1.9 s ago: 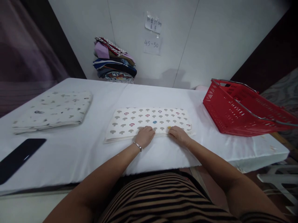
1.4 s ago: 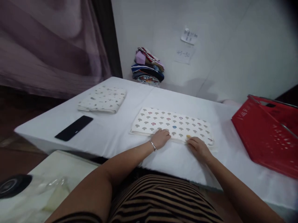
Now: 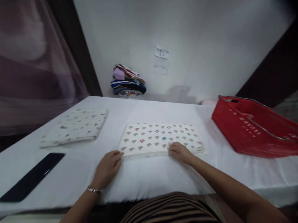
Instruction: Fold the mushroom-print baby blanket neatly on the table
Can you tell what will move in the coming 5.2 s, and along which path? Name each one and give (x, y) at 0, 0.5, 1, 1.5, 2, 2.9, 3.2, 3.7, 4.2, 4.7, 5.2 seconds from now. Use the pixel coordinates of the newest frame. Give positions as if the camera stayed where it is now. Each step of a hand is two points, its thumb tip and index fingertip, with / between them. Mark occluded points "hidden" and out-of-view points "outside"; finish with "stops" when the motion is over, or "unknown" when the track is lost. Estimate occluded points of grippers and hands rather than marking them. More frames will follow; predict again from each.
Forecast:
left hand: (120, 158)/(124, 154) (137, 145)/(133, 136) (145, 130)/(139, 124) (146, 129)/(139, 123) (150, 129)/(145, 123) (148, 129)/(142, 122) (142, 134)/(137, 127) (142, 135)/(138, 128) (135, 137)/(133, 132) (138, 155)/(139, 152) (139, 152)/(140, 151)
right hand: (170, 150)/(168, 151) (168, 134)/(170, 127) (178, 130)/(181, 125) (174, 129)/(177, 124) (162, 132)/(163, 125) (188, 135)/(191, 130) (186, 136)/(189, 131) unknown

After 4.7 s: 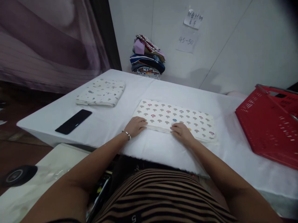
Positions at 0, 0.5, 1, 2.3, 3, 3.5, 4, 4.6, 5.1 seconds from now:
left hand: (146, 127)/(148, 125) (148, 125)/(149, 125) (150, 126)/(150, 125) (150, 126)/(151, 126) (148, 126)/(150, 125) (143, 126)/(144, 125) (136, 123)/(139, 123) (130, 124)/(133, 124) (147, 122)/(146, 115)
right hand: (172, 132)/(169, 129) (168, 130)/(166, 129) (168, 129)/(166, 129) (167, 130)/(166, 130) (166, 131)/(166, 131) (166, 131)/(165, 130) (166, 131)/(165, 131) (166, 132)/(162, 129) (168, 133)/(163, 130)

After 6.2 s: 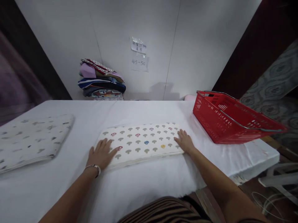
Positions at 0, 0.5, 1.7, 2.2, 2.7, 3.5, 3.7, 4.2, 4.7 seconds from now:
left hand: (117, 149)/(111, 141) (128, 133)/(124, 127) (120, 135)/(115, 129) (121, 134)/(115, 128) (121, 134)/(116, 128) (87, 156)/(88, 160) (84, 171)/(85, 177) (90, 179)/(93, 179) (90, 176)/(95, 180)
right hand: (176, 139)/(178, 132) (146, 134)/(147, 126) (138, 134)/(140, 126) (160, 129)/(163, 123) (168, 129)/(171, 124) (158, 149)/(155, 141) (142, 162)/(138, 155) (94, 177)/(94, 175) (94, 173)/(93, 175)

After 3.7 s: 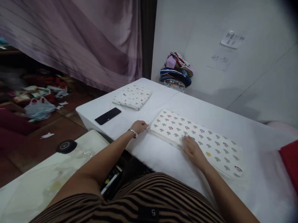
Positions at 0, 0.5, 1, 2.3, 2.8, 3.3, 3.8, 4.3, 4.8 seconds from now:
white mushroom-print baby blanket: (189, 135) (189, 135) (188, 134) (187, 134) (187, 135) (187, 135) (188, 134) (182, 136) (183, 133)
left hand: (148, 125)/(147, 128) (149, 131)/(149, 132) (150, 129)/(150, 134) (149, 129)/(149, 134) (149, 130)/(148, 131) (150, 131)/(148, 129) (151, 130)/(149, 129) (149, 131)/(148, 128) (149, 131)/(148, 131)
right hand: (183, 147)/(181, 140) (151, 131)/(151, 131) (152, 129)/(151, 131) (150, 131)/(149, 130) (152, 129)/(151, 129) (152, 131)/(149, 130) (156, 132)/(150, 130) (164, 112)/(160, 110) (166, 113)/(164, 113)

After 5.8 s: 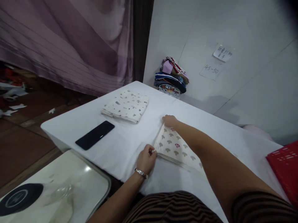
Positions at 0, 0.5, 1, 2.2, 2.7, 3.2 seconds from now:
white mushroom-print baby blanket: (191, 154) (193, 157) (195, 156) (192, 152) (191, 152) (186, 149)
left hand: (154, 152)/(154, 151) (155, 152)/(155, 147) (155, 152)/(157, 147) (156, 149)/(156, 151) (155, 147)/(155, 150) (150, 143)/(149, 139)
right hand: (166, 123)/(163, 121) (163, 139)/(155, 140) (161, 143)/(159, 142) (168, 124)/(166, 124) (165, 122)/(165, 122) (164, 121)/(162, 115)

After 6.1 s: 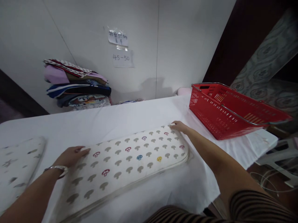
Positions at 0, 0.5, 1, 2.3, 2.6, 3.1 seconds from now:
white mushroom-print baby blanket: (133, 155) (135, 154) (135, 151) stops
right hand: (170, 128)/(170, 126) (170, 121)/(170, 118) (164, 123)/(163, 116) (143, 142)/(142, 132) (153, 133)/(154, 125) (165, 128)/(164, 123)

